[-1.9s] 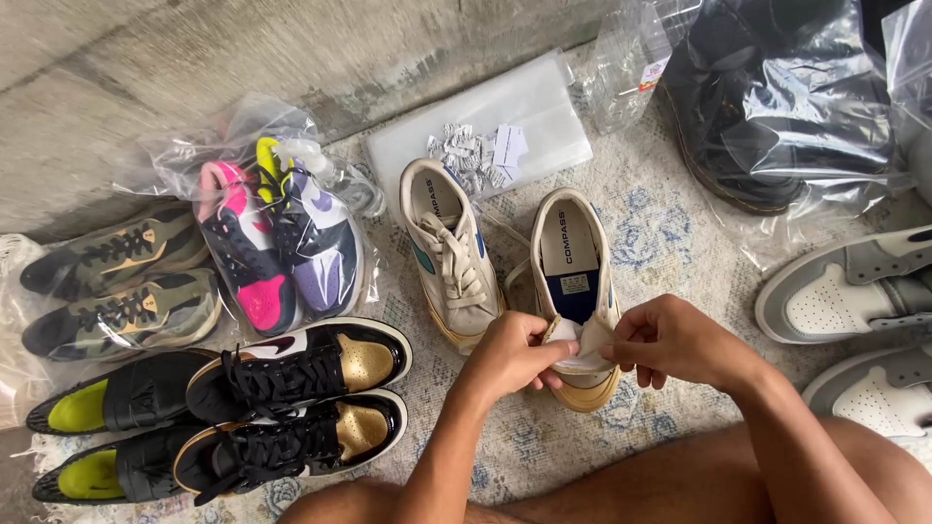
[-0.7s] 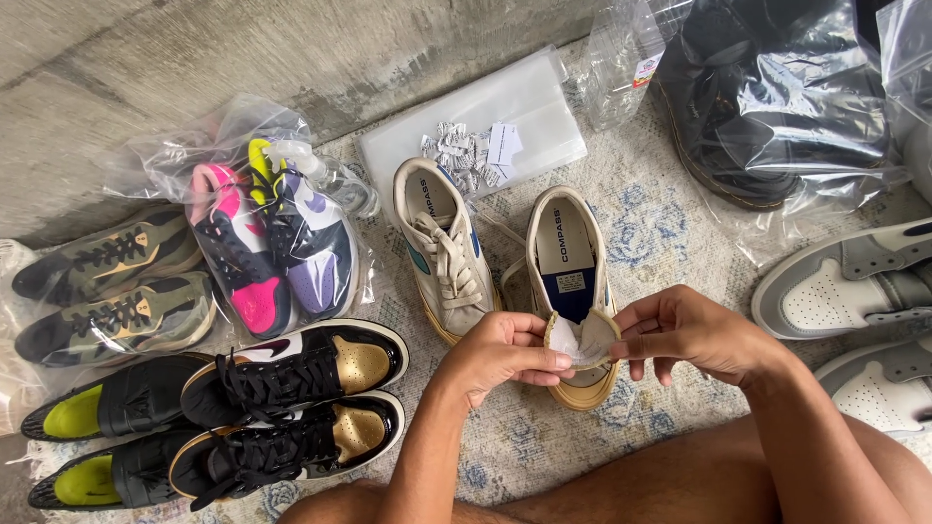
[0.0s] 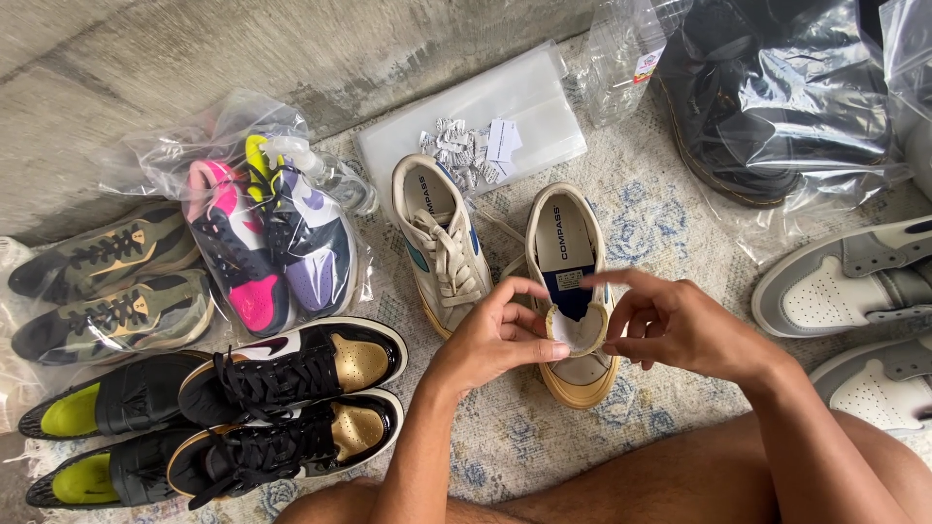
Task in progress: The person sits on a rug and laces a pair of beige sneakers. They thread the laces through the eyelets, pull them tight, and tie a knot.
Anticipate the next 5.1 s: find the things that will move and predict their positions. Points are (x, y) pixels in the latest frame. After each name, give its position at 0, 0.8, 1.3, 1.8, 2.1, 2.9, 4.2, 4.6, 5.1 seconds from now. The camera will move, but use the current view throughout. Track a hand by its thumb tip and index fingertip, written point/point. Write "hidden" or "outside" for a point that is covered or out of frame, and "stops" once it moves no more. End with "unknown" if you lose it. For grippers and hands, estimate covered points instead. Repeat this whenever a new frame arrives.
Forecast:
left hand: (560, 356)/(547, 302) (560, 304)/(562, 294) (556, 314)/(557, 278) (560, 332)/(557, 323) (573, 330)/(559, 312) (560, 296)/(561, 302) (577, 319)/(570, 312) (565, 294)/(563, 312) (567, 320)/(560, 315)
right hand: (607, 355)/(578, 288) (596, 322)/(587, 309) (585, 304)/(591, 291) (593, 334)/(581, 321) (603, 321)/(594, 303) (609, 265)/(600, 285) (594, 307)/(588, 304) (586, 297)/(583, 304) (586, 321)/(580, 306)

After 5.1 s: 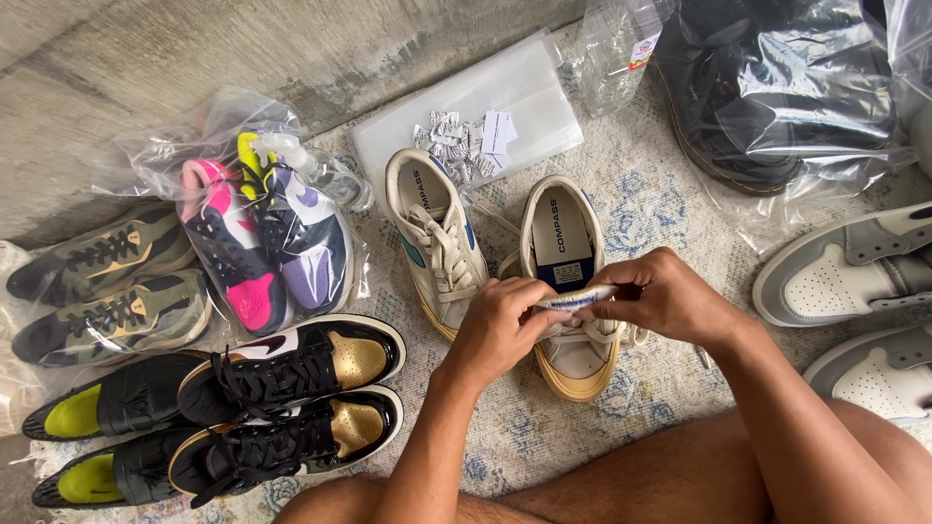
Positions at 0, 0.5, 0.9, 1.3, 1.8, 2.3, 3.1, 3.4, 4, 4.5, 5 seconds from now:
left hand: (564, 314)/(556, 309) (552, 289)/(545, 285) (560, 313)/(542, 289) (550, 289)/(541, 292) (576, 319)/(552, 302) (544, 303)/(546, 295) (554, 312)/(550, 300) (549, 287)/(548, 287) (550, 306)/(550, 300) (556, 309)/(556, 297) (563, 295)/(555, 301)
right hand: (583, 314)/(576, 300) (579, 288)/(582, 284) (583, 309)/(587, 285) (585, 288)/(597, 288) (575, 322)/(580, 289) (580, 294)/(582, 289) (578, 310)/(569, 295) (580, 290)/(576, 284) (582, 303)/(572, 291) (583, 312)/(575, 295) (577, 290)/(579, 291)

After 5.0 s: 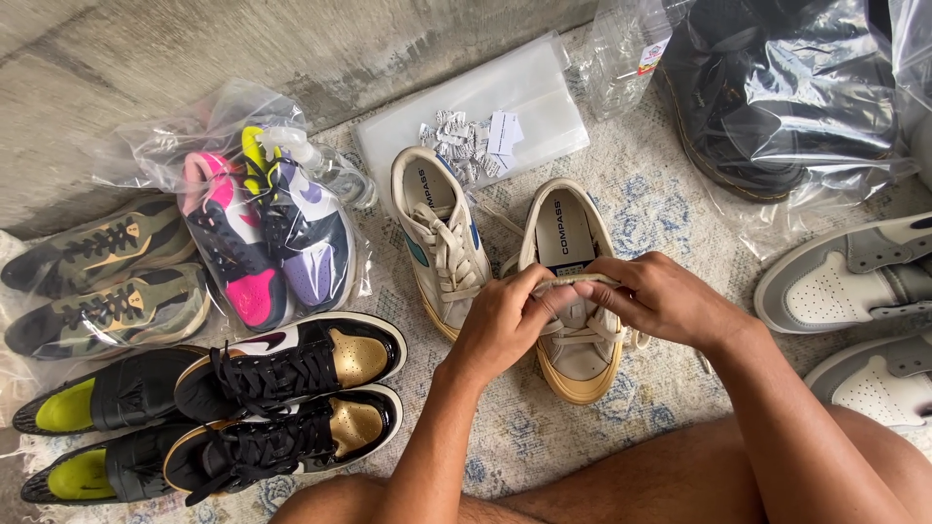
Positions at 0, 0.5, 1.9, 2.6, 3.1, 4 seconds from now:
flat cream shoelace: (590, 333) (590, 333) (590, 333) (590, 333) (590, 333) (570, 357)
left hand: (570, 293)/(560, 299) (549, 273)/(556, 282) (563, 269)/(530, 243) (571, 296)/(537, 233) (558, 308)/(528, 253) (541, 337)/(544, 348)
right hand: (583, 289)/(585, 290) (584, 271)/(580, 283) (603, 267)/(612, 244) (573, 293)/(605, 224) (568, 300)/(601, 240) (596, 367)/(612, 347)

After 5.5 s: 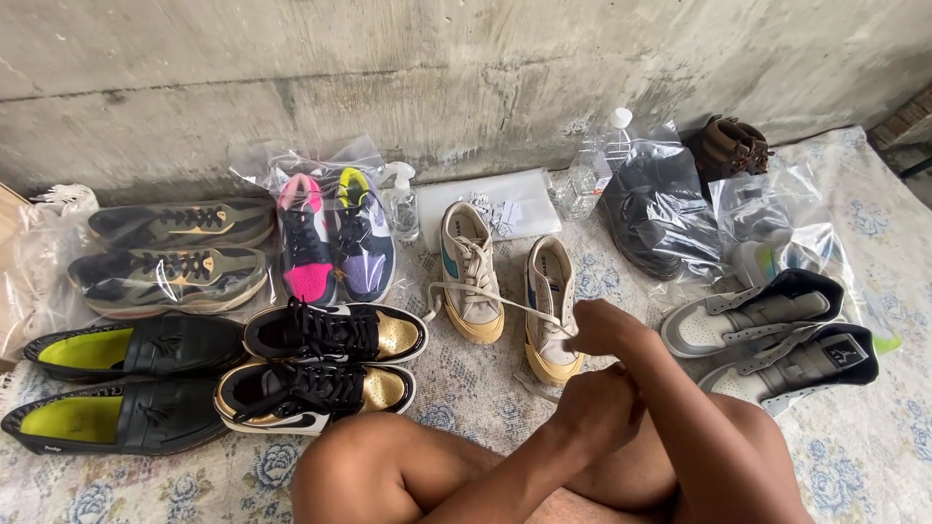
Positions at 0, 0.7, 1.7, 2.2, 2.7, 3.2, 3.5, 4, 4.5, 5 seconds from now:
flat cream shoelace: (536, 314) (565, 318) (551, 299) (548, 301) (543, 296) (542, 303) (546, 305) (543, 294) (536, 302) (634, 259)
left hand: (643, 398)/(629, 396) (571, 363)/(570, 357) (564, 319)/(546, 333) (556, 328)/(550, 332) (553, 326)/(544, 327) (552, 347)/(539, 341) (557, 337)/(541, 333) (558, 324)/(541, 324) (556, 349)/(537, 342) (548, 335)/(541, 334)
right hand: (564, 350)/(587, 337) (626, 265)/(623, 261) (565, 310)/(561, 286) (555, 316)/(565, 316) (551, 309)/(563, 293) (547, 301)/(557, 302) (555, 302)/(562, 306) (547, 302)/(556, 281) (535, 313)/(538, 314) (663, 241)/(661, 268)

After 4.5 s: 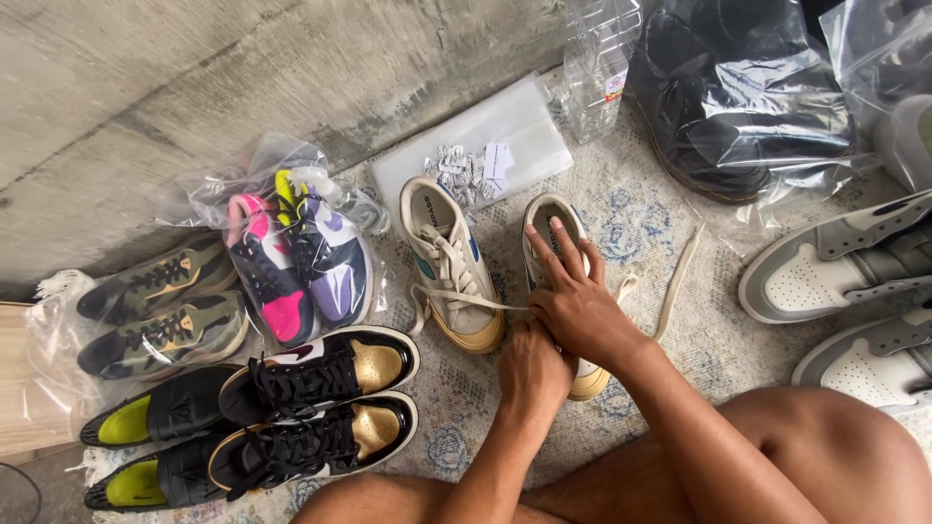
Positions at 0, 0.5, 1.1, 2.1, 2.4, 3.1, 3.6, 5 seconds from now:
flat cream shoelace: (521, 309) (606, 299) (678, 310) (661, 318) (677, 294) (666, 319) (677, 310) (657, 317)
left hand: (572, 347)/(548, 337) (558, 331)/(548, 333) (560, 334)/(545, 331) (558, 342)/(542, 334) (536, 336)/(540, 338) (538, 340)/(537, 328) (546, 343)/(533, 329) (557, 357)/(544, 272)
right hand: (529, 314)/(536, 313) (669, 238)/(671, 287) (552, 305)/(589, 304) (542, 312)/(562, 319) (551, 308)/(566, 310) (551, 338)/(555, 341) (563, 339)/(567, 349) (551, 353)/(560, 357)

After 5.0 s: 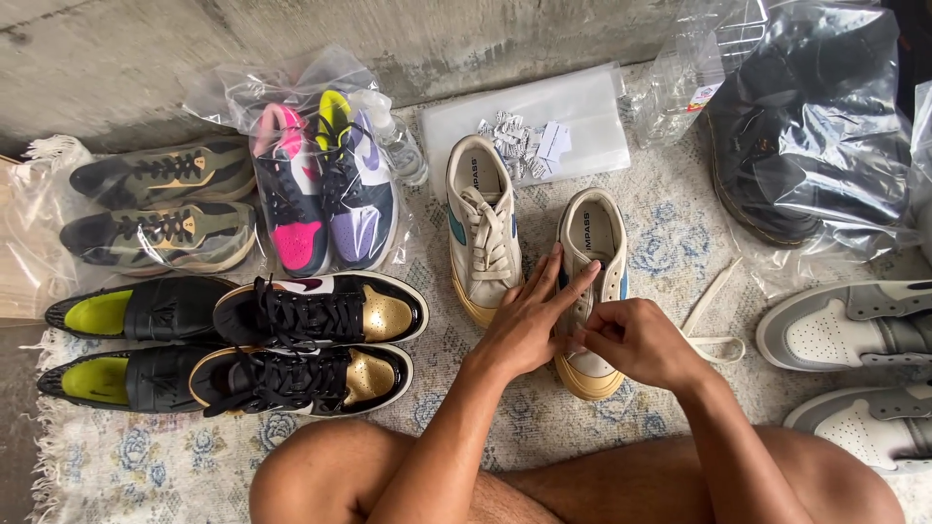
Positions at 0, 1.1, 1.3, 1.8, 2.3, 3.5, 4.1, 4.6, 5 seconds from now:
flat cream shoelace: (699, 335) (694, 338) (691, 340) (642, 332) (601, 335) (607, 348) (601, 337) (637, 317) (673, 315)
left hand: (580, 351)/(594, 264) (575, 347)/(595, 265) (572, 348)/(597, 264) (586, 351)/(599, 262) (589, 352)/(599, 263) (578, 327)/(569, 337) (576, 329)/(570, 337) (575, 316)/(573, 317) (576, 323)/(578, 326)
right hand: (579, 345)/(586, 351) (564, 335)/(585, 344) (572, 329)/(583, 333) (603, 337)/(606, 358) (620, 344)/(626, 370) (593, 324)/(609, 322) (594, 324)/(599, 330) (678, 317)/(648, 293) (909, 347)/(837, 309)

